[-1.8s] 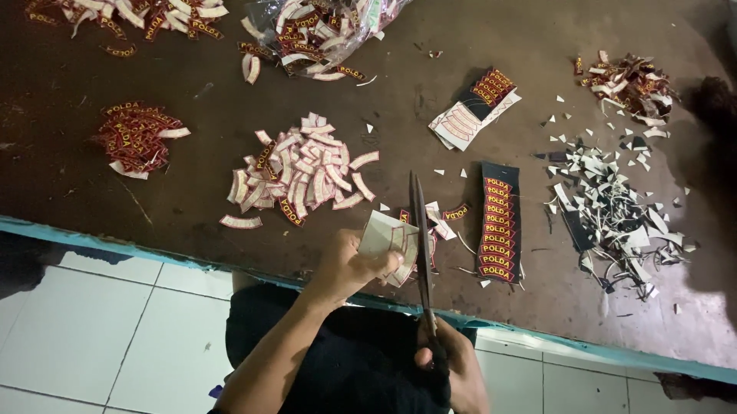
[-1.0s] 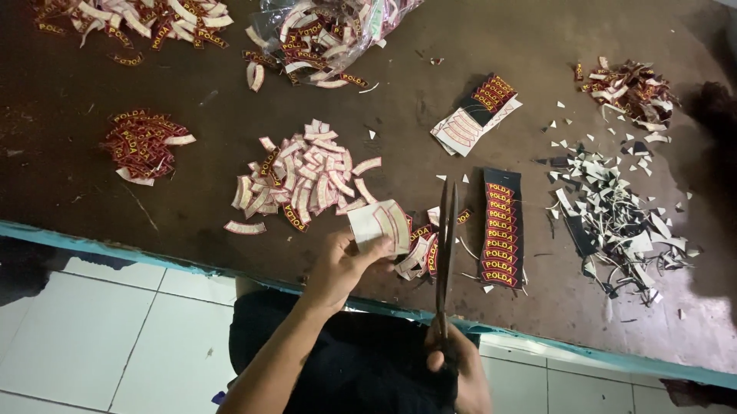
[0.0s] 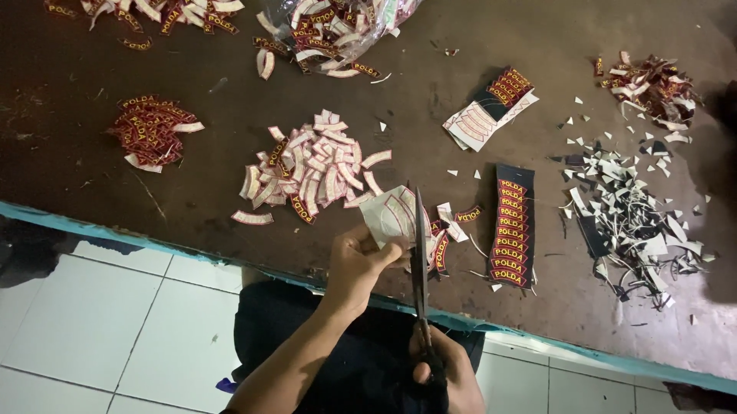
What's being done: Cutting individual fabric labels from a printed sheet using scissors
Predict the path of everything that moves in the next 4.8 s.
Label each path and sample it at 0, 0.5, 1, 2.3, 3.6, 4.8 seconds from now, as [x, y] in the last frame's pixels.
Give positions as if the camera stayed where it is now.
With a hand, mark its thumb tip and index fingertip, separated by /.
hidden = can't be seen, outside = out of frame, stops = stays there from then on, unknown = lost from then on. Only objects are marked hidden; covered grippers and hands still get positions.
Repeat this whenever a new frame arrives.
white-backed black fabric label sheet: [394, 219] [393, 218] [392, 220] [405, 245] stops
left hand: [402, 247]/[405, 237] [402, 247]/[405, 239] [404, 247]/[405, 238] [412, 256]/[414, 262] [415, 251]/[403, 269] [410, 245]/[407, 256]
right hand: [416, 359]/[418, 362] [419, 360]/[418, 361] [412, 354]/[418, 358] [430, 359]/[426, 358] stops

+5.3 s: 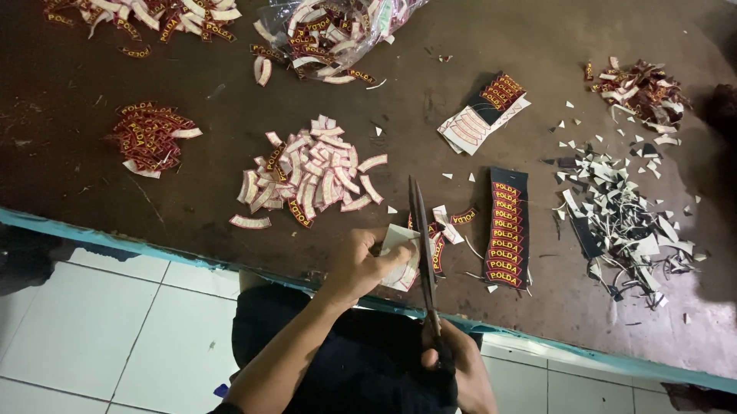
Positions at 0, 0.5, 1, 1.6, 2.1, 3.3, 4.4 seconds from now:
large metal scissors: [428, 293] [436, 290] [446, 298] [426, 310] stops
white-backed black fabric label sheet: [400, 255] [395, 244] [404, 221] [387, 214] [396, 224] [414, 217] [431, 227]
left hand: [410, 247]/[417, 250] [401, 235]/[404, 237] [390, 229]/[388, 223] [397, 237]/[400, 234] [403, 252]/[408, 239] [395, 239]/[391, 216] [401, 243]/[390, 209]
right hand: [425, 346]/[423, 350] [421, 334]/[425, 341] [438, 351]/[425, 346] [429, 371]/[412, 362] [421, 362]/[415, 363] [430, 371]/[416, 365] [436, 370]/[422, 364]

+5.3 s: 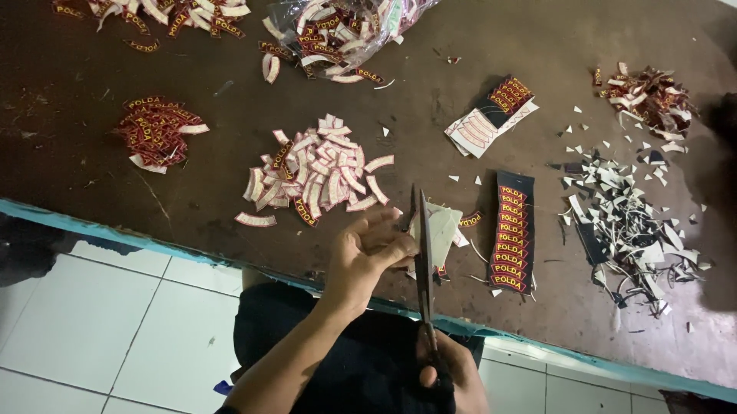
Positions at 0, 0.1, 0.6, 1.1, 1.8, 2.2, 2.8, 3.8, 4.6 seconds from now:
white-backed black fabric label sheet: [439, 231] [443, 236] [444, 240] [450, 247] [450, 244] [452, 254] [451, 252] [452, 256] [469, 249]
curved fabric label: hidden hidden hidden [427, 251] [428, 252] [430, 267] [429, 267] [432, 277] [441, 279]
left hand: [409, 245]/[400, 218] [412, 248]/[403, 221] [419, 254]/[410, 227] [422, 262]/[414, 240] [419, 259]/[427, 246] [423, 258]/[427, 249] [423, 254]/[430, 249] [422, 257]/[427, 251] [431, 253]/[440, 259]
right hand: [428, 364]/[421, 364] [427, 366]/[420, 362] [424, 356]/[418, 353] [437, 367]/[420, 355] [425, 360]/[424, 357] [441, 375]/[427, 362] [429, 360]/[432, 359] [436, 362]/[430, 355] [415, 351]/[424, 350]

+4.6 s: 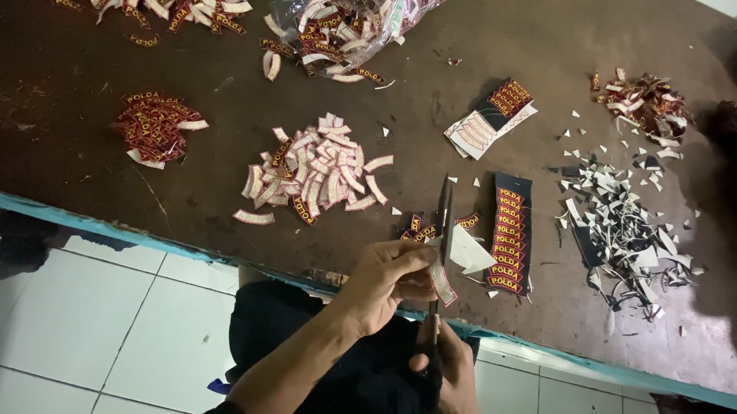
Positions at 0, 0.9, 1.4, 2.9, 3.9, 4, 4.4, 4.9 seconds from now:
large metal scissors: [435, 297] [439, 313] [437, 312] [456, 319] [494, 332] [495, 331] [467, 322] [424, 324]
white-backed black fabric label sheet: [469, 251] hidden hidden [407, 223] [451, 189] stops
curved fabric label: [441, 279] [417, 255] [416, 257] hidden hidden hidden [455, 229] [433, 264]
left hand: [431, 254]/[440, 260] [421, 260]/[424, 264] [418, 262]/[424, 262] [401, 243]/[387, 226] [472, 228]/[463, 220] [487, 225]/[489, 222] [453, 209]/[476, 239] [432, 273]/[432, 270]
right hand: [413, 351]/[422, 351] [453, 384]/[433, 374] [446, 380]/[437, 377] [439, 361]/[441, 371] [466, 359]/[461, 363] [467, 358]/[459, 365] [443, 359]/[448, 350] [404, 363]/[401, 364]

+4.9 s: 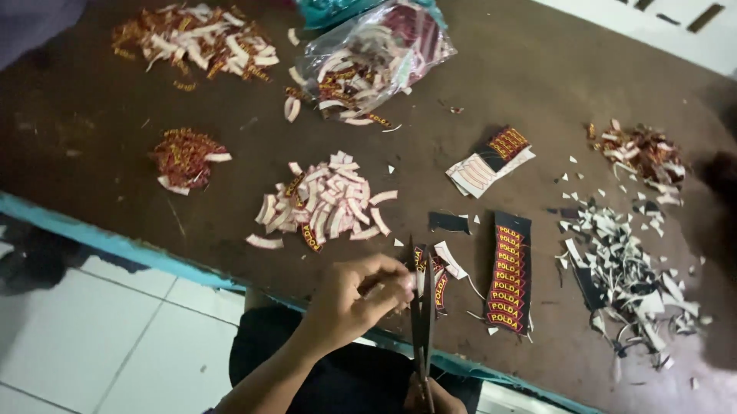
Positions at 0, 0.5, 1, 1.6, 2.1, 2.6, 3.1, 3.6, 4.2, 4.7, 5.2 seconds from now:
large metal scissors: [423, 351] [424, 345] [421, 340] [442, 336] [433, 338] [425, 339] [433, 342] [437, 371] [448, 335] [451, 264] [455, 209]
curved fabric label: [412, 281] [390, 290] [388, 287] [378, 272] [382, 260] [404, 278] [415, 291] [413, 318] [432, 273] [431, 193] [433, 154]
left hand: [410, 288]/[413, 287] [391, 295]/[398, 298] [392, 289]/[397, 292] [382, 269]/[391, 261] [377, 262]/[377, 261] [408, 298]/[419, 279] [437, 311]/[439, 308] [429, 351]/[442, 350] [449, 298]/[453, 306] [444, 206]/[448, 212] [440, 161]/[445, 171]
right hand: [403, 391]/[401, 393] [407, 402]/[404, 391] [401, 393]/[401, 394] [429, 391]/[429, 396] unknown

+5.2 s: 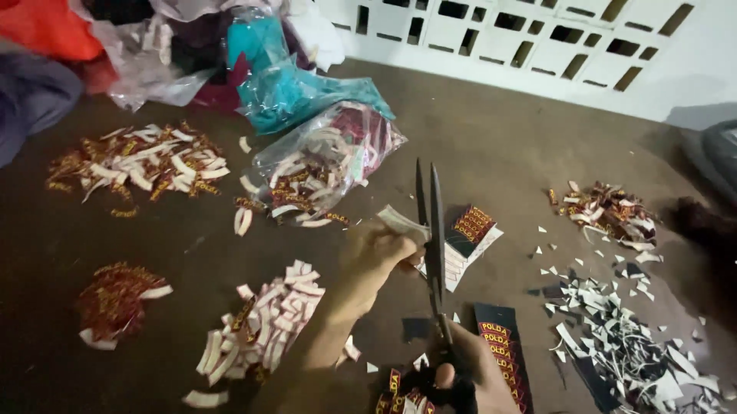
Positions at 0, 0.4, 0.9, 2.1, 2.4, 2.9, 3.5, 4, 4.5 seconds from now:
large metal scissors: [439, 301] [429, 276] [436, 275] [449, 275] [456, 278] [451, 278] stops
curved fabric label: [403, 224] [386, 217] [389, 213] [390, 214] [399, 204] [410, 208] stops
left hand: [413, 239]/[421, 243] [404, 228]/[409, 233] [399, 223]/[397, 238] [407, 224]/[405, 220] [403, 220]/[406, 219] [413, 224]/[416, 221] [411, 225]/[412, 223] stops
right hand: [443, 362]/[393, 338] [442, 319]/[410, 321] [440, 312]/[431, 313] [459, 307]/[427, 320] [469, 310]/[438, 322] [460, 305]/[431, 321] [467, 314]/[456, 337] [462, 315]/[436, 322] [453, 319]/[455, 335]

